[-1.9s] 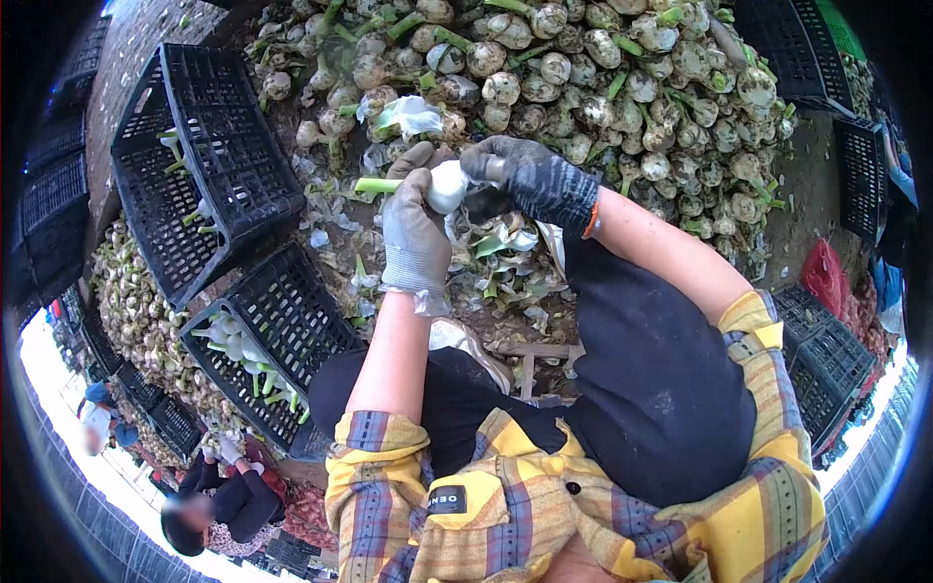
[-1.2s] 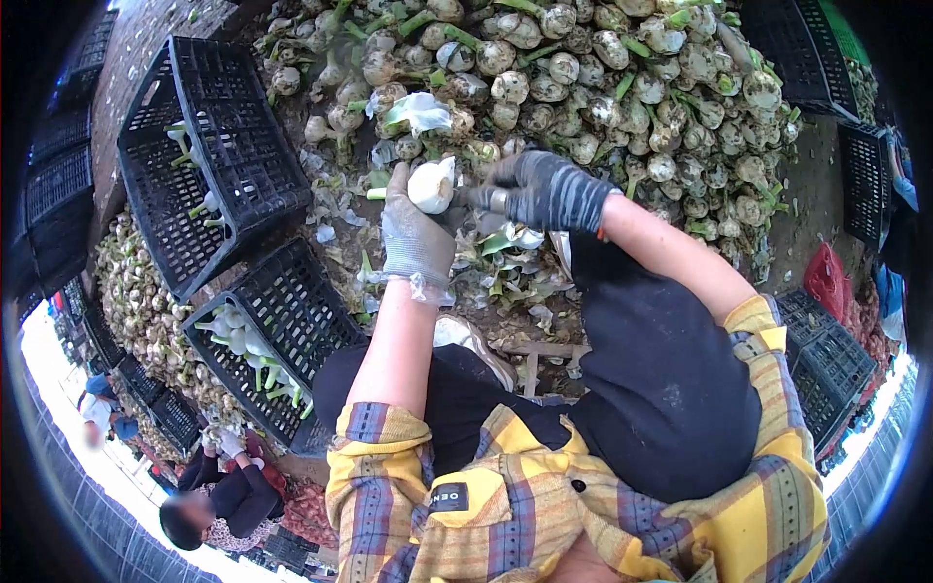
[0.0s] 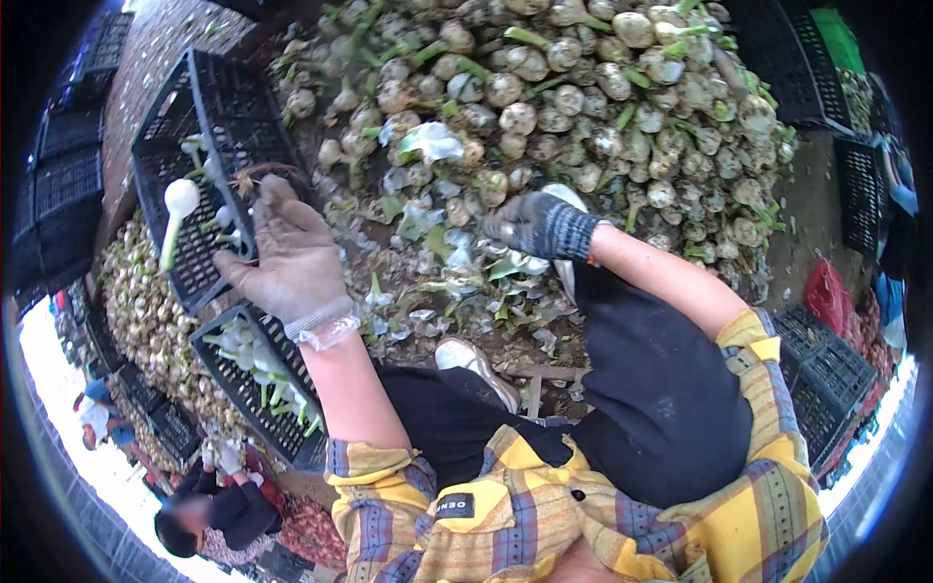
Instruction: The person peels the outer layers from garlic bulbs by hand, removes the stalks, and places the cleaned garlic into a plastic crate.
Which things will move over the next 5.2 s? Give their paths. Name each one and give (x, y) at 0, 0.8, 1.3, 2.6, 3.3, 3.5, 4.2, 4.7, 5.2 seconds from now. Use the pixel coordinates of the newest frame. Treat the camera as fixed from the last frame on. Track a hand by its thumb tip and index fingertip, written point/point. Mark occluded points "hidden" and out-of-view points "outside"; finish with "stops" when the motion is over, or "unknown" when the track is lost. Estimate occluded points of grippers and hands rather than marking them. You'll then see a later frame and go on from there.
garlic bulb with green stalk: (563, 54) (563, 64) (457, 196) (455, 208) (457, 189) (472, 193) (484, 195) (485, 194) (460, 199)
small peeling knife: hidden hidden (491, 186) (492, 200) (502, 185) (501, 182) (508, 171) (515, 171) (506, 185)
left hand: (216, 254)/(257, 184) (463, 186)/(475, 181) (426, 181)/(435, 168) (415, 179)/(456, 178) (472, 192)/(434, 173) (459, 185)/(458, 180) (457, 188)/(477, 181) (455, 195)/(473, 183) (432, 179)/(449, 180)
right hand: (491, 233)/(490, 231) (541, 73)/(546, 53) (466, 179)/(464, 191) (468, 196)/(467, 189) (488, 179)/(492, 178) (491, 177)/(491, 171) (499, 172)/(493, 182) (503, 173)/(493, 177) (502, 178)/(498, 176)

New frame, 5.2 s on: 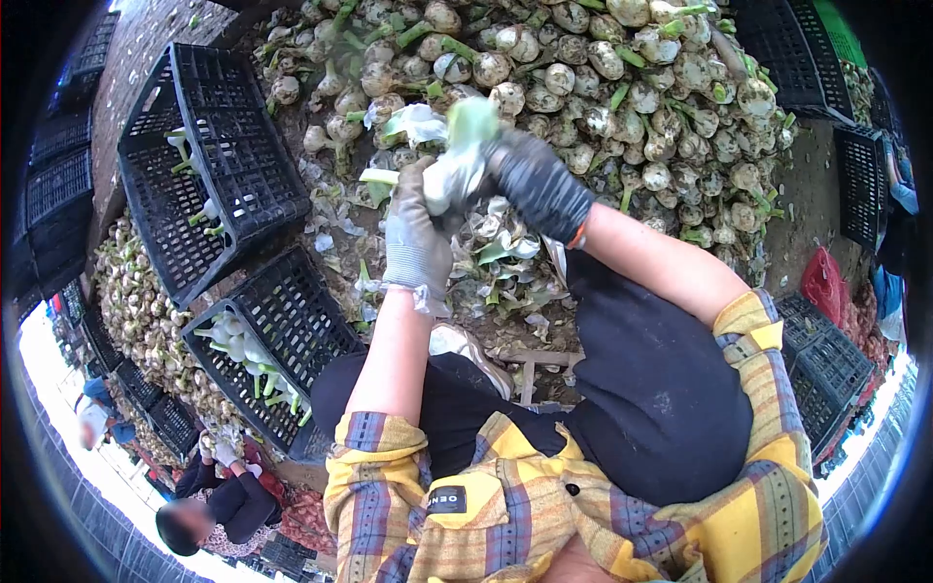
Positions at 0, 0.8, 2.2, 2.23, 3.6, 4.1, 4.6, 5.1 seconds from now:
garlic bulb with green stalk: (443, 182) (446, 204) (445, 201) (447, 199) (155, 201) (180, 162) hidden hidden
garlic bulb with green stalk: (518, 44) (518, 44) (518, 44) (518, 44) (518, 44) (514, 47) (425, 185) (448, 195)
small peeling knife: (491, 167) (474, 192) (479, 197) (480, 197) hidden hidden (484, 161) (479, 173)
left hand: (414, 163)/(432, 163) (414, 165)/(446, 168) (429, 166)/(425, 162) (428, 166)/(423, 163) (213, 243)/(250, 167) (388, 170)/(417, 158) (377, 170)/(407, 158) (419, 168)/(420, 157)
right hand: (488, 160)/(483, 157) (449, 195)/(453, 199) (461, 198)/(465, 204) (462, 195)/(466, 199) (483, 137)/(484, 130) (521, 65)/(520, 24) (456, 159)/(454, 150) (456, 171)/(473, 185)

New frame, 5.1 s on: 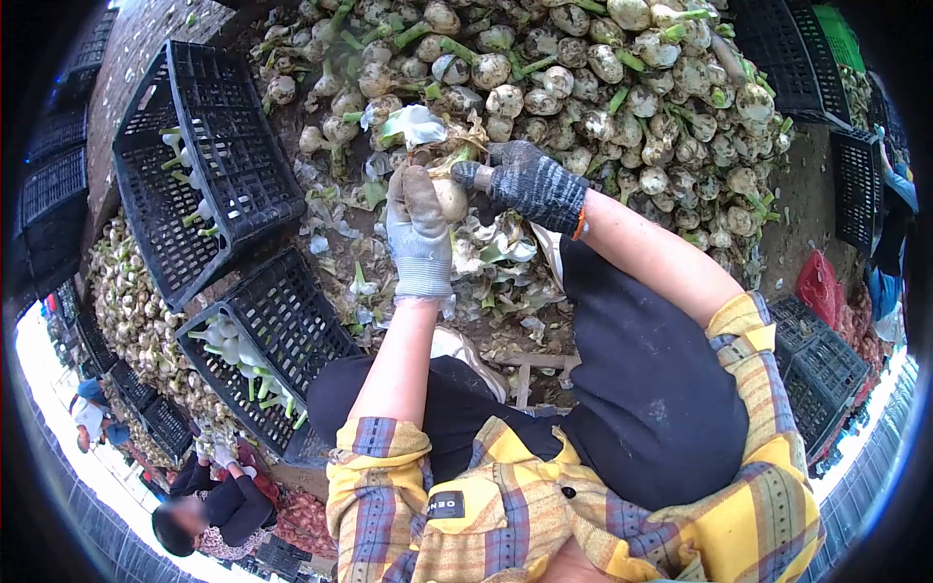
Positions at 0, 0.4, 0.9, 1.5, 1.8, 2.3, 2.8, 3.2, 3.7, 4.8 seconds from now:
garlic bulb with green stalk: (446, 198) (444, 198) (447, 183) (465, 187) (456, 180) (459, 188) (405, 189) (414, 195) (447, 210) (450, 196)
small peeling knife: (478, 176) (483, 182) (491, 171) (496, 163) (502, 158) (504, 166) (494, 181) (487, 194) (482, 202) (502, 166)
left hand: (417, 171)/(418, 160) (407, 172)/(420, 163) (452, 174)/(436, 160) (439, 175)/(463, 172) (425, 171)/(457, 166) (429, 181)/(445, 168) (370, 171)/(406, 169) (363, 168)/(412, 166) (426, 175)/(440, 174) (422, 174)/(430, 169)
right hand: (455, 174)/(472, 188) (464, 181)/(469, 183) (476, 168)/(487, 170) (489, 165)/(486, 165) (486, 163)/(478, 170) (490, 160)/(480, 161) (524, 124)/(498, 124) (468, 195)/(472, 160) (465, 200)/(468, 197) (485, 158)/(480, 147)

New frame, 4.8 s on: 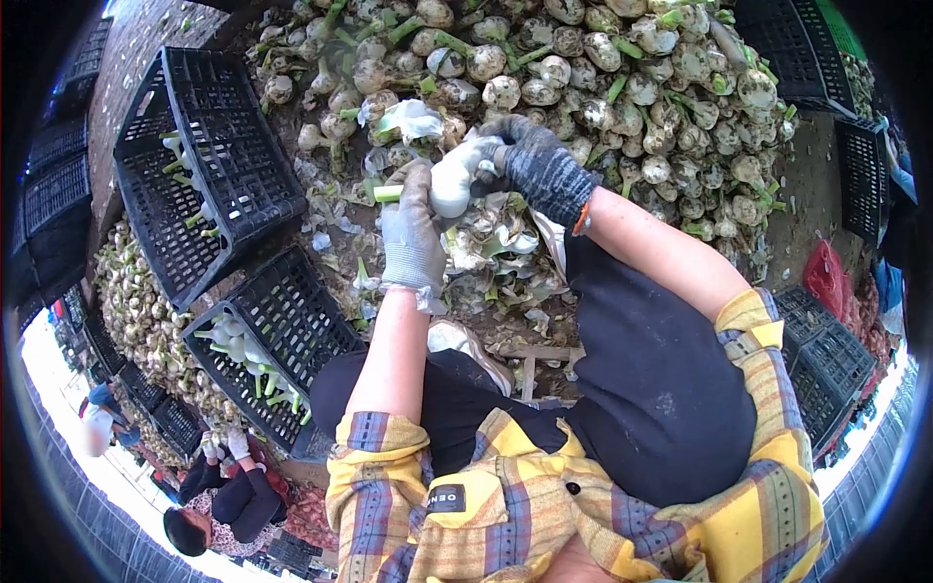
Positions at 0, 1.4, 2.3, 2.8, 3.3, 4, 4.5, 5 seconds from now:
garlic bulb with green stalk: (448, 189) (389, 217) (235, 377) (261, 385) stops
garlic bulb with green stalk: hidden hidden hidden (440, 132) (381, 237) (327, 371) (335, 388) (345, 374)
small peeling knife: (499, 157) hidden hidden hidden (406, 193) (360, 329) (385, 366) (399, 345)
left hand: (417, 168)/(425, 163) (347, 207)/(374, 193) (212, 405)/(234, 373) (332, 251)/(357, 239) (328, 234)/(354, 207) (258, 416)/(267, 335) (259, 419)/(298, 349) (314, 424)/(320, 345)
right hand: (480, 150)/(476, 139) (478, 278)/(478, 267) (429, 139)/(400, 108) (431, 136)/(453, 101) (372, 202)/(395, 202) (319, 354)/(346, 312) (354, 381)/(352, 337) (381, 352)/(378, 323)

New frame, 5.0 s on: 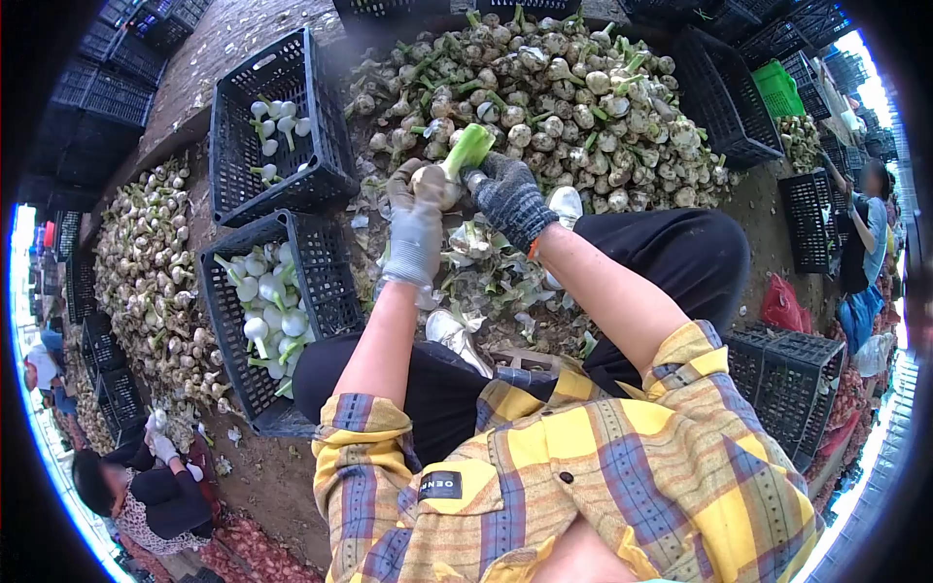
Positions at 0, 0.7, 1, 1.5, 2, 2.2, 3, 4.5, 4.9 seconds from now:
garlic bulb with green stalk: (436, 184) (446, 187) (456, 189) (425, 195) (419, 206) (437, 216) (441, 207) (363, 241) (331, 185)
small peeling knife: (472, 179) hidden hidden hidden (490, 210) (474, 205) (491, 203) (467, 257) hidden
left hand: (430, 166)/(427, 164) (452, 176)/(454, 175) (440, 176)/(462, 177) (413, 170)/(429, 177) (395, 162)/(433, 170) (433, 165)/(463, 172) (432, 168)/(442, 174) (351, 227)/(386, 211) (216, 257)/(253, 223)
right hand: (465, 173)/(461, 170) (477, 164)/(465, 165) (480, 175)/(473, 174) (494, 170)/(478, 169) (470, 201)/(477, 200) (456, 199)/(454, 209) (487, 193)/(480, 187) (455, 249)/(442, 247) (490, 277)/(494, 264)

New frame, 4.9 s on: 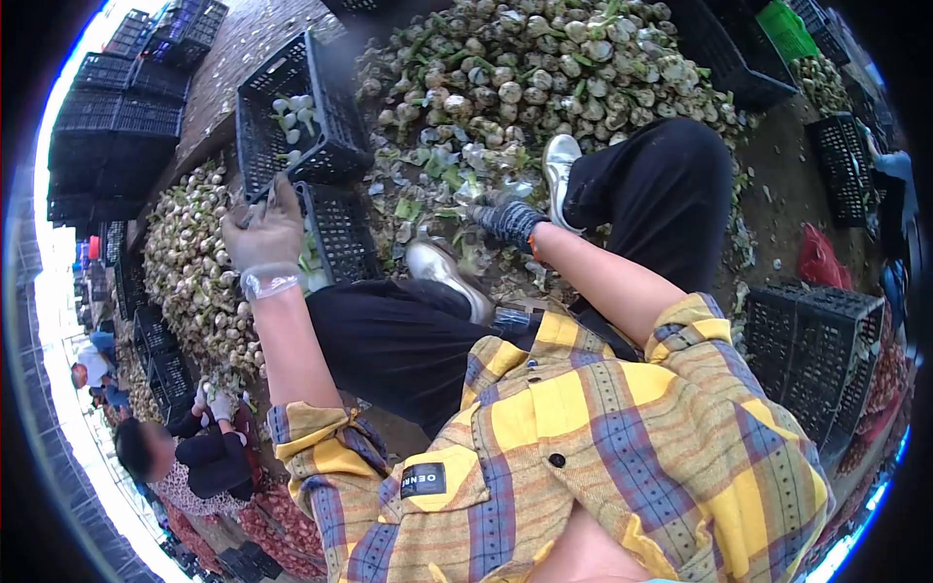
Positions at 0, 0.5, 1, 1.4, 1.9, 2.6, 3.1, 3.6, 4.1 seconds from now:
garlic bulb with green stalk: (341, 159) (305, 109) stops
garlic bulb with dry stalk: hidden hidden hidden (478, 111) (422, 116) (429, 123) stops
small peeling knife: hidden hidden hidden hidden (473, 97) (454, 123) (454, 130) (460, 125) (462, 126)
left hand: (228, 208)/(255, 181) (324, 122)/(352, 108) (329, 115)/(356, 103) (356, 113)/(376, 109) (398, 100)/(418, 106) (411, 102)/(413, 103) (406, 102)/(412, 107) (414, 111)/(428, 122) (421, 109)/(422, 116)
right hand: (464, 212)/(475, 204) (488, 176)/(494, 136) (472, 141)/(480, 131) (485, 112)/(480, 100) (454, 89)/(444, 92) (437, 116)/(436, 125) (446, 122)/(449, 123) (454, 118)/(452, 118) (455, 121)/(450, 121)

